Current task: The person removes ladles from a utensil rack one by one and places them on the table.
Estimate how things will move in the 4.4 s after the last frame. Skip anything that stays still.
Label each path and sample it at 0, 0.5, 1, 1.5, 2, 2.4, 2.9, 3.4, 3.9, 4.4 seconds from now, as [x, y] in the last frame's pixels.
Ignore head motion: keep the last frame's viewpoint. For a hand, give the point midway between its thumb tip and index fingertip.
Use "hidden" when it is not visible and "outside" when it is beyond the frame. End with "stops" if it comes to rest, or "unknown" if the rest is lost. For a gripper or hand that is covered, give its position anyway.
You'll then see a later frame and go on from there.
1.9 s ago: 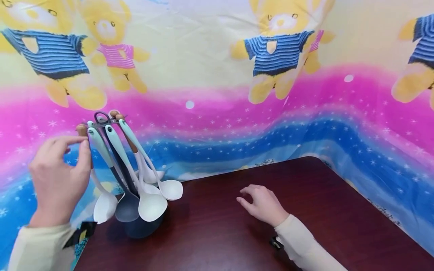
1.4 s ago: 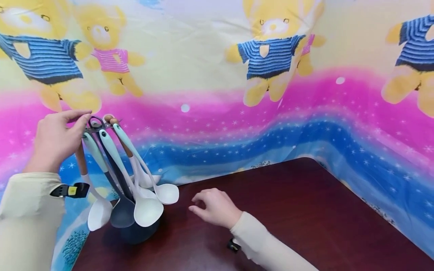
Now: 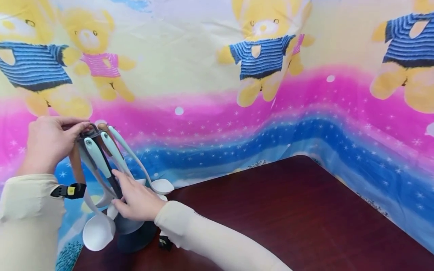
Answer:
dark gray ladle with mint handle: [115, 187] [116, 185] [119, 189] [119, 190] [123, 190] [124, 190] [138, 191] [175, 208] [179, 218] [175, 227]
right hand: [112, 187] [114, 180] [115, 185] [115, 186] [118, 186] [120, 187] [134, 186] [171, 197] [178, 208] [174, 216]

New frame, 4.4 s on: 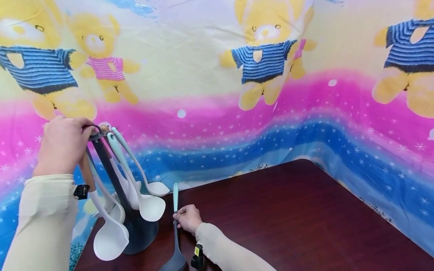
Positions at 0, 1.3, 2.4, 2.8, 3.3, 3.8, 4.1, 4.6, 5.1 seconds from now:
dark gray ladle with mint handle: [176, 228] [174, 230] [171, 233] [168, 237] stops
white ladle with mint handle: [133, 181] [133, 181] [133, 181] [133, 181] [130, 183] [129, 186] [129, 187] [132, 187] [158, 190]
right hand: [175, 218] [174, 221] [172, 232] [172, 211] [132, 188] [126, 187] [128, 189] [130, 189] [154, 189]

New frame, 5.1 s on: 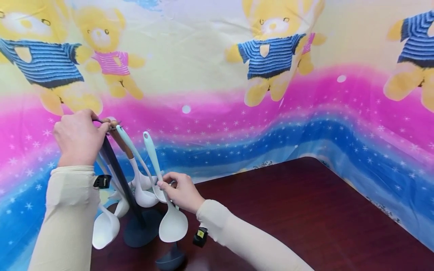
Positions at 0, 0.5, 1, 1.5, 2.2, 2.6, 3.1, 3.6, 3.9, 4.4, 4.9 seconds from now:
white ladle with mint handle: [163, 186] [185, 195] [193, 215] [190, 224] [189, 226] stops
white ladle with mint handle: [144, 167] [144, 167] [144, 167] [144, 167] [144, 167] [144, 167] [144, 167] [134, 175] [131, 178] [131, 180] [143, 182]
right hand: [159, 185] [183, 188] [193, 207] [194, 218] [192, 219] [192, 218] [172, 199] [139, 182] [134, 183] [134, 186] [147, 186]

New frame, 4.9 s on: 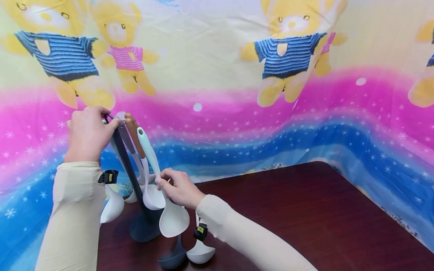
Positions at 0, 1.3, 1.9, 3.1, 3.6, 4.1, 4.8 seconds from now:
white ladle with mint handle: [159, 181] [216, 202] [220, 211] [220, 221] [220, 221] [223, 248] [223, 248]
right hand: [157, 183] [210, 192] [217, 203] [219, 216] [218, 211] [201, 206] [148, 182]

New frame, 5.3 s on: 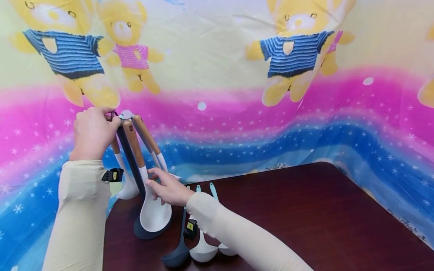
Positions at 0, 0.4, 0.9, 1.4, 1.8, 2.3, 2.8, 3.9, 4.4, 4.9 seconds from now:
large white ladle with wooden handle: [144, 174] [147, 176] [151, 178] [164, 175] [186, 175] [214, 186] [231, 189] [245, 210] stops
right hand: [145, 179] [145, 184] [148, 185] [162, 180] [184, 179] [210, 182] [228, 183] [242, 201] [241, 206] [242, 208]

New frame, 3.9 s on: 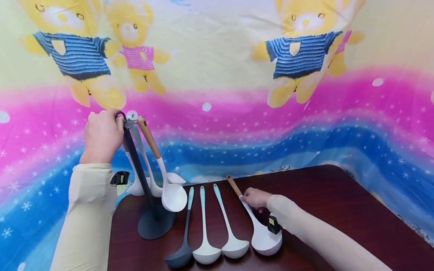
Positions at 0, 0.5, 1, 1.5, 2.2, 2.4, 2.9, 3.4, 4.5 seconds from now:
large white ladle with wooden handle: [249, 212] [248, 213] [248, 214] [247, 213] [255, 230] stops
white ladle with wooden handle: [161, 163] [161, 163] [161, 163] [161, 163] [161, 163] [161, 163] [163, 166] [165, 166] [188, 168]
right hand: [246, 203] [245, 207] [246, 209] [243, 204] [185, 175] [169, 169] [158, 168] [160, 168] [183, 168]

